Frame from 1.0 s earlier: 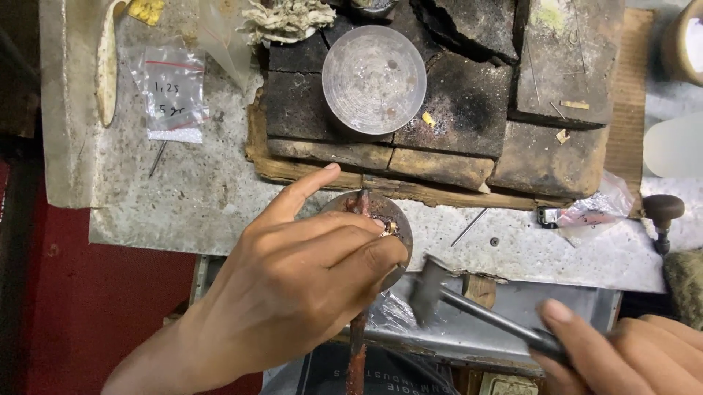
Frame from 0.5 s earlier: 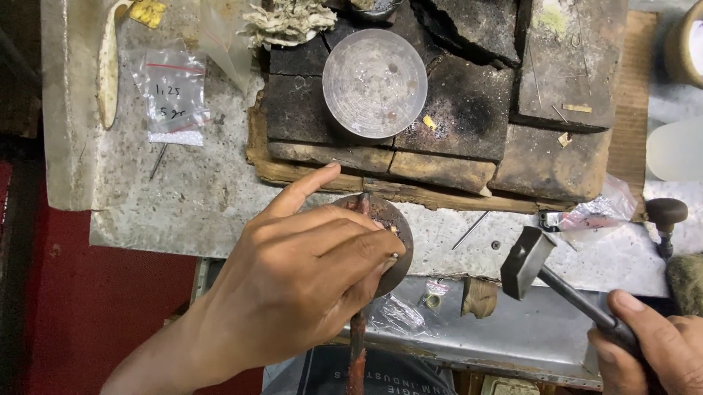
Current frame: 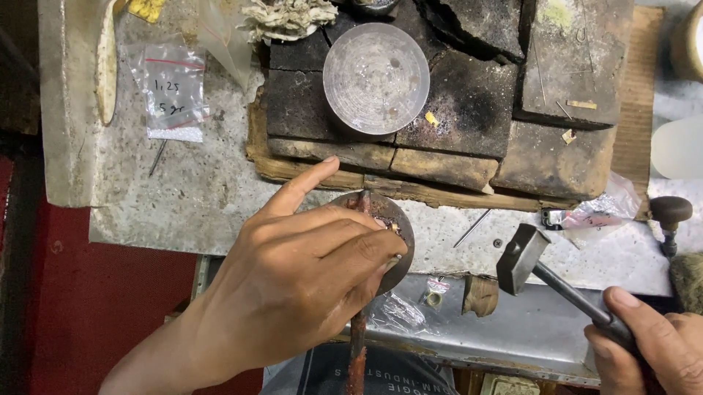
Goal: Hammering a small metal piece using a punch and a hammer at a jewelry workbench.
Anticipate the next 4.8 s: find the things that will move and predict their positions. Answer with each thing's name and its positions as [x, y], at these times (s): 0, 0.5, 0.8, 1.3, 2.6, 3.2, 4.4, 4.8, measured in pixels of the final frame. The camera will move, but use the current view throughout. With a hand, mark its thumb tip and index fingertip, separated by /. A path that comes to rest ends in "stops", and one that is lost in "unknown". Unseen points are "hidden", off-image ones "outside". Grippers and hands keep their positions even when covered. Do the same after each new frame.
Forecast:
small steel hammer: [568, 292] [561, 296] [522, 305] [496, 314] [514, 313] [512, 304] [528, 305] [525, 305]
left hand: [386, 253]/[396, 256] [386, 253]/[396, 253] [392, 252]/[398, 255] [401, 251]/[397, 254] [394, 253]/[397, 255] stops
right hand: [602, 335]/[617, 285] [597, 337]/[614, 282] [567, 344]/[581, 289] [543, 337]/[553, 293] [564, 354]/[577, 290] [561, 346]/[574, 287] [575, 344]/[587, 289] [573, 344]/[585, 289]

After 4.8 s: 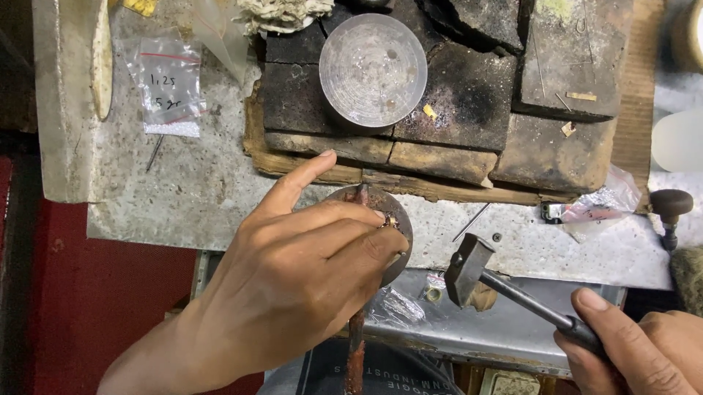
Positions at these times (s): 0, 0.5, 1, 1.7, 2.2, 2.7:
small steel hammer: [525, 301] [511, 303] [483, 303] [494, 305] [511, 297] [508, 300]
right hand: [573, 339]/[585, 284] [563, 348]/[573, 287] [543, 340]/[552, 293] [552, 345]/[559, 287] [564, 340]/[574, 282] [560, 343]/[571, 288]

